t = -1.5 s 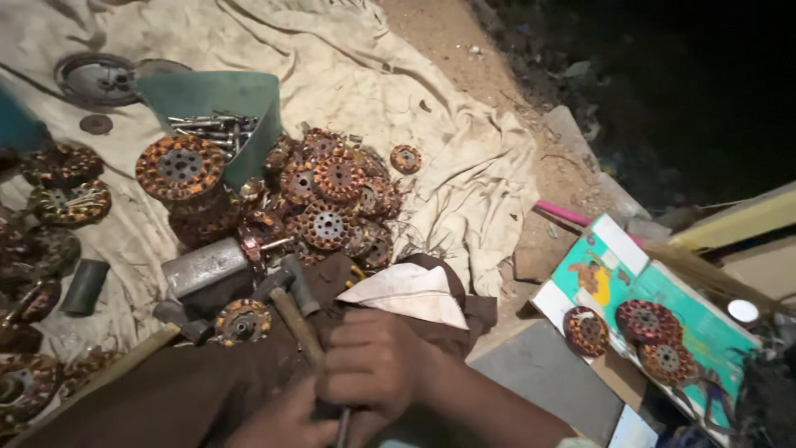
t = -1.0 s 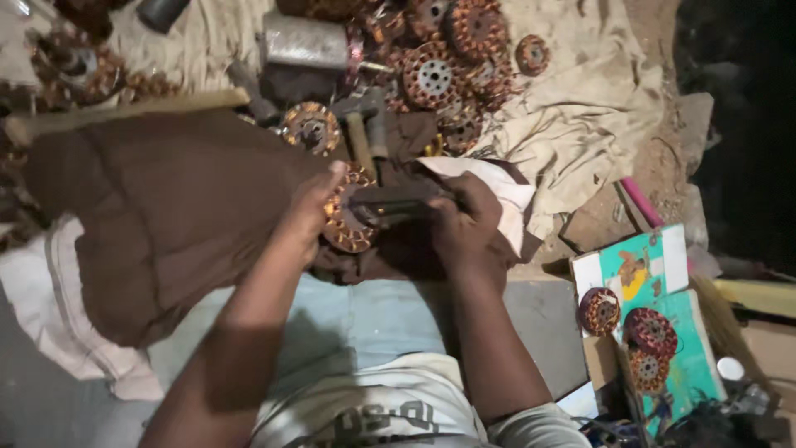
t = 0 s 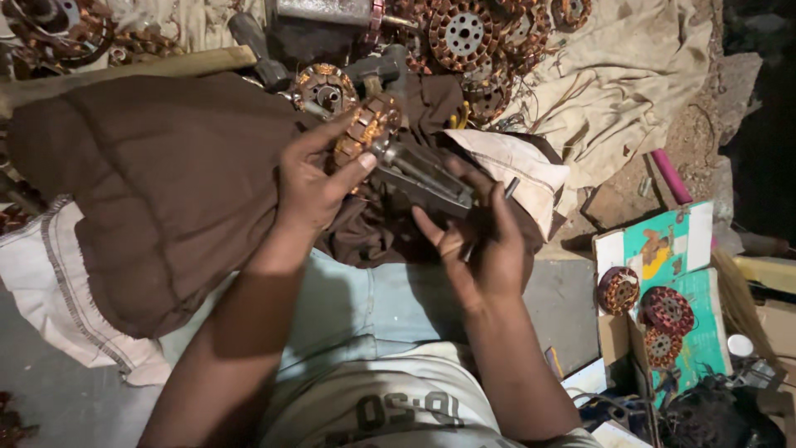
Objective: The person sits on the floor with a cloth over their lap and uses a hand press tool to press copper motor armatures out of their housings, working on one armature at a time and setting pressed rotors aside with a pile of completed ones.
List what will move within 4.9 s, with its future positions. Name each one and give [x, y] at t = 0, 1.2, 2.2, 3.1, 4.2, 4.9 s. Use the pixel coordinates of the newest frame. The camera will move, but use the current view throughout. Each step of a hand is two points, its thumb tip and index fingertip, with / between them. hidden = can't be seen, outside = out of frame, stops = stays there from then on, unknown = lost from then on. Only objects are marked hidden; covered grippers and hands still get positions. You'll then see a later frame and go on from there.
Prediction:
copper-wound motor armature with shaft: [366, 141] [349, 187] [321, 164] [323, 157] [348, 183] [337, 171]
metal hand press tool with T-handle: [435, 183] [417, 189] [371, 137] [376, 139] [385, 165] [396, 178]
left hand: [368, 161]/[359, 119] [418, 208]/[423, 167] [397, 155]/[398, 126] [389, 154]/[384, 153] [395, 186]/[394, 146] [386, 193]/[388, 145]
right hand: [498, 186]/[462, 164] [430, 173]/[424, 158] [364, 129]/[392, 110] [364, 147]/[386, 121] [443, 178]/[462, 141] [410, 200]/[418, 168]

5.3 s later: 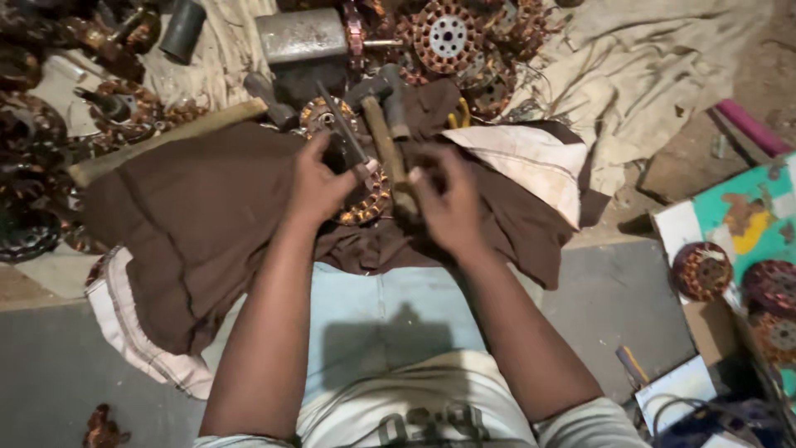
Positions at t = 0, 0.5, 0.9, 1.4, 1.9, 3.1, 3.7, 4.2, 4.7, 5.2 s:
copper-wound motor armature with shaft: [361, 194] [378, 202] [369, 217] [376, 210] [374, 207] [353, 212] [371, 197] [370, 203] [370, 203] [373, 191]
metal hand press tool with T-handle: [343, 147] [369, 149] [381, 172] [372, 161] [378, 161] [350, 158] [397, 159] [404, 160] [434, 153] [444, 154]
left hand: [376, 167]/[352, 133] [383, 171]/[356, 139] [393, 203]/[384, 168] [389, 178]/[375, 146] [393, 183]/[379, 147] [353, 125]/[359, 137] [362, 136]/[361, 148] [366, 144]/[361, 145] [370, 145]/[366, 145] [366, 138]/[364, 136]
right hand: [408, 176]/[414, 145] [387, 172]/[402, 144] [360, 126]/[357, 116] [380, 164]/[405, 134] [414, 98]/[434, 68] [368, 194]/[370, 158] [393, 152]/[392, 137] [394, 168]/[394, 154] [440, 134]/[450, 124] [450, 141]/[464, 127]

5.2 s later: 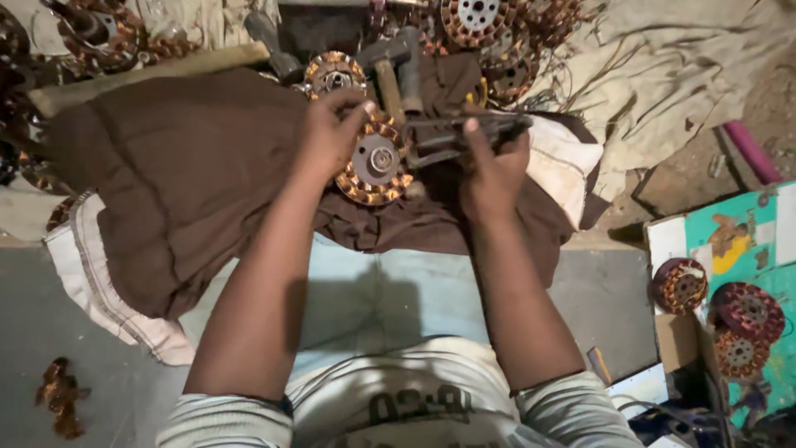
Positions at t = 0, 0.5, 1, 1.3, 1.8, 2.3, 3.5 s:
copper-wound motor armature with shaft: [374, 164] [386, 165] [387, 173] [387, 174] [391, 171] [400, 180] [399, 176]
metal hand press tool with T-handle: [458, 137] [441, 139] [446, 139] [443, 139] [434, 139] [418, 135] [442, 135]
left hand: [375, 106]/[373, 103] [367, 113]/[365, 110] [380, 123]/[379, 114] [381, 121]/[379, 113] [383, 119]/[380, 112] [422, 173]/[406, 124] [427, 175]/[414, 120]
right hand: [467, 124]/[483, 111] [421, 140]/[446, 117] [432, 138]/[453, 118] [431, 136]/[449, 118] [413, 137]/[430, 115] [437, 133]/[433, 119] [455, 102]/[473, 90]

